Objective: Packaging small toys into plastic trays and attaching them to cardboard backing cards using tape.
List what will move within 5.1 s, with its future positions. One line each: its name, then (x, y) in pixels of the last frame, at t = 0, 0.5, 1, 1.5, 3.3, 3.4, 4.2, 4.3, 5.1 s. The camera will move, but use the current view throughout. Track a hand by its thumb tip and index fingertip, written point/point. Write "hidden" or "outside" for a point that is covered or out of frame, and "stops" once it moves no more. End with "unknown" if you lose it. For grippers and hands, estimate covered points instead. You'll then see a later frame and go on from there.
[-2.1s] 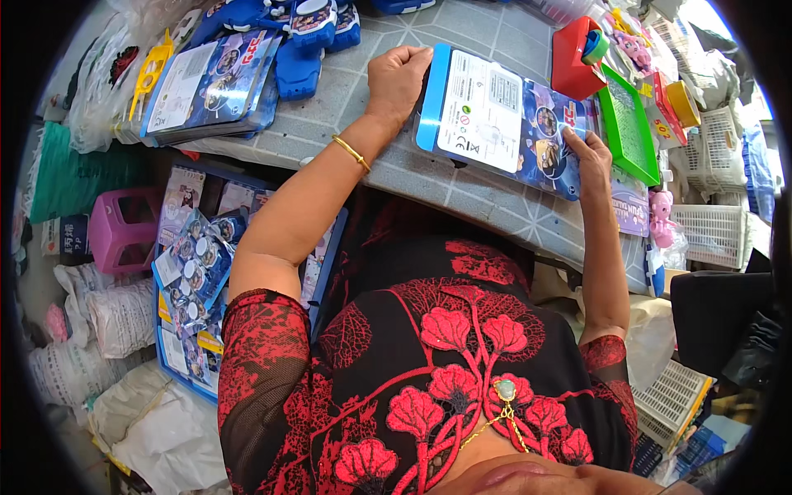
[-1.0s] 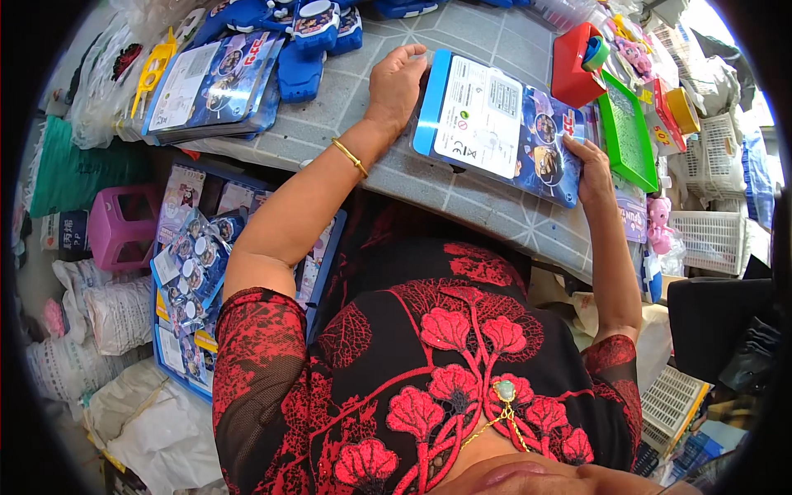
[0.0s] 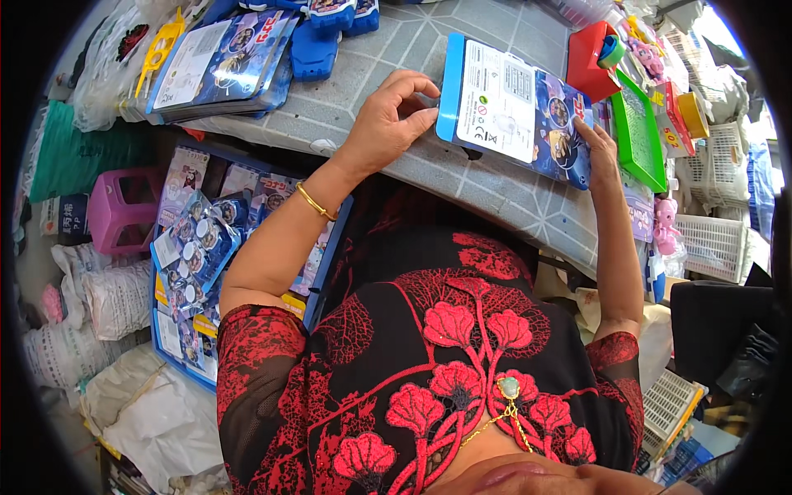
blue carded toy watch package: (517, 109) (517, 111) (517, 112) (514, 111) (512, 122) (512, 122) (492, 112) (493, 111) (476, 100)
left hand: (435, 114)/(438, 98) (439, 121)/(439, 105) (438, 126)/(439, 109) (430, 135)/(442, 118) (425, 133)/(424, 129) (424, 133)/(424, 128) (409, 89)/(403, 71) (404, 90)/(399, 73) (411, 87)/(394, 64)
right hand: (575, 119)/(570, 118) (576, 119)/(569, 119) (575, 120)/(569, 121) (574, 119)/(566, 120) (574, 122)/(563, 122) (574, 122)/(563, 122) (559, 125)/(579, 115) (561, 128)/(584, 113) (540, 115)/(553, 88)

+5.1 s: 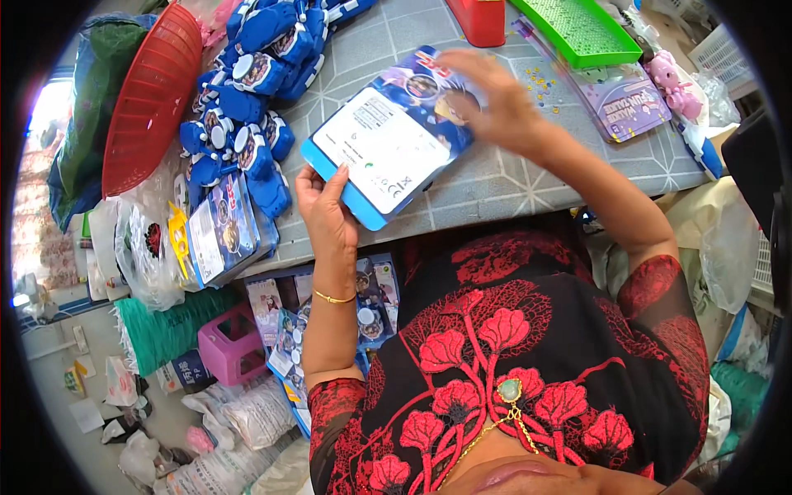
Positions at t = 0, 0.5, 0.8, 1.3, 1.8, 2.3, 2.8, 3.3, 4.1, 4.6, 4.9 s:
blue carded toy watch package: (394, 136) (398, 131) (406, 125) (409, 130) (415, 144) (408, 144) (413, 140) (416, 140) stops
left hand: (344, 167)/(324, 155) (353, 165)/(348, 153) (362, 159)/(358, 148) (386, 150)/(380, 139) (382, 153)/(376, 143) (379, 159)/(375, 149) (376, 163)/(372, 155) (376, 164)/(372, 154) (381, 159)/(379, 151) stops
right hand: (451, 100)/(440, 68) (460, 107)/(452, 104) (461, 99)/(451, 87) (458, 84)/(452, 97) (464, 119)/(458, 119) (536, 81)/(532, 71) (517, 18)/(510, 13) outside/(499, 3) outside outside (488, 3)/(497, 8)

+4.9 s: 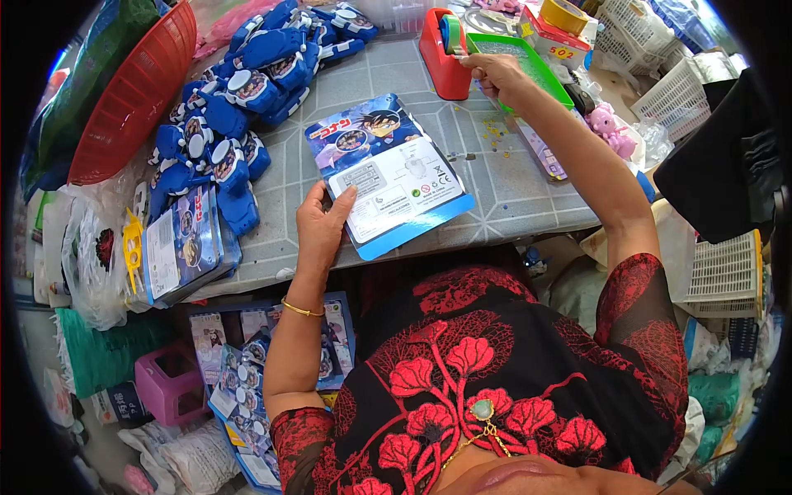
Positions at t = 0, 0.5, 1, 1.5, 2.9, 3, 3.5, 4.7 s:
blue carded toy watch package: (387, 174) (386, 175) (387, 179) (387, 179) (404, 180) (403, 181) (408, 189) (377, 181)
piece of clear tape: (460, 57) (468, 85) (388, 159) (368, 158) (332, 162) (330, 164) (343, 161) hidden
left hand: (353, 189)/(349, 184) (350, 191)/(345, 182) (381, 170)/(375, 156) (351, 162)/(351, 162) (319, 165)/(334, 170) (325, 165)/(337, 174) (339, 165)/(340, 177) (304, 172)/(299, 164)
right hand: (463, 61)/(471, 66) (469, 78)/(470, 87) (401, 151)/(404, 158) (383, 152)/(379, 136) (330, 158)/(340, 158) (330, 163)/(341, 158) (342, 151)/(359, 146) (473, 52)/(474, 61)

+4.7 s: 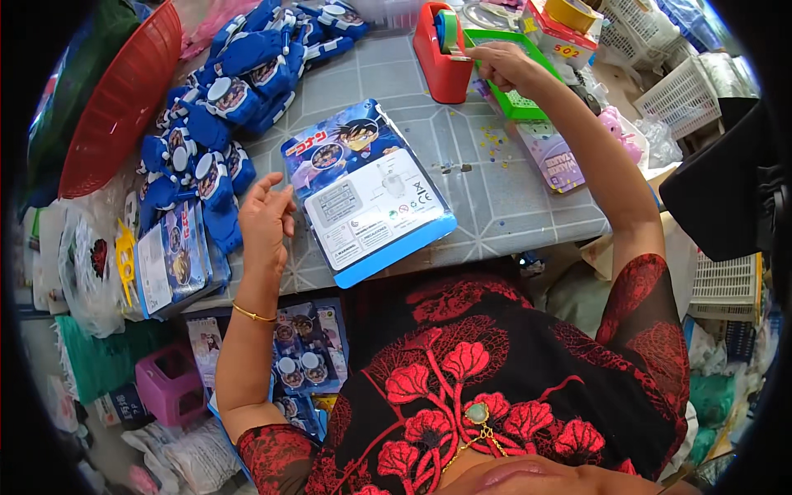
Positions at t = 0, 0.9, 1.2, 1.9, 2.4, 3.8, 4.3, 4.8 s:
blue carded toy watch package: (365, 192) (367, 190) (369, 189) (371, 191) (366, 195) (405, 207) stops
piece of clear tape: hidden (458, 55) (457, 54) (458, 59) (456, 59) (382, 209) (372, 219) (372, 205)
left hand: (290, 186)/(285, 176) (307, 194)/(308, 182) (305, 196)/(305, 186) (327, 159)/(332, 136) (372, 136)/(384, 134) (342, 207)/(328, 182) (368, 221)/(357, 213) (363, 219)/(356, 220)
right hand: (467, 52)/(468, 61) (460, 43)/(463, 48) (465, 51)/(466, 57) (461, 63)/(457, 71) (459, 65)/(457, 70) (393, 201)/(388, 195) (383, 226)/(381, 219) (391, 204)/(381, 182)

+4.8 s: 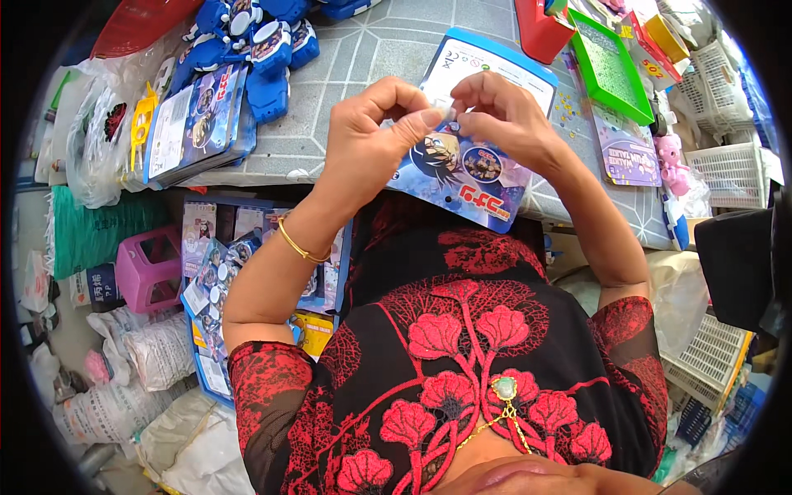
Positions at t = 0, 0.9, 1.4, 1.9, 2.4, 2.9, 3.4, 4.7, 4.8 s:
blue carded toy watch package: (475, 131) (472, 133) (483, 131) (483, 133) (482, 130) (486, 130) (484, 131) (466, 33) (350, 96)
left hand: (439, 116)/(430, 116) (418, 113)/(420, 106) (445, 129)/(444, 121) (437, 103)/(438, 117) (437, 94)/(437, 114) (442, 99)/(438, 113) (440, 93)/(436, 112) (444, 124)/(417, 70) (330, 168)/(301, 117)
right hand: (466, 118)/(459, 96) (455, 93)/(458, 102) (446, 95)/(454, 107) (447, 100)/(452, 112) (448, 100)/(453, 113) (457, 100)/(480, 117) (455, 98)/(477, 109) (563, 29)/(554, 36) (513, 31)/(490, 20)

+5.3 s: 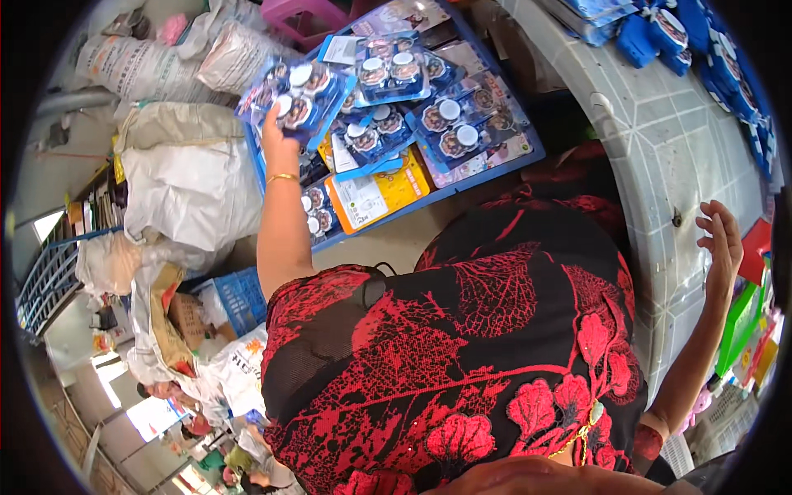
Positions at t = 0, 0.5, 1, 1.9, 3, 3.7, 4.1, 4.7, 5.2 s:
blue carded toy watch package: (297, 99) (296, 206) (326, 200) (305, 193) hidden hidden hidden hidden hidden
left hand: (280, 102)/(286, 96) (283, 208)/(287, 206) (310, 205)/(312, 202) (305, 197)/(310, 198) (649, 172)/(662, 146) (644, 170)/(657, 150) unknown
right hand: (717, 217)/(713, 201) (713, 211)/(710, 199) (715, 207)/(711, 196) (700, 200)/(696, 190) (728, 184)/(726, 173) unknown

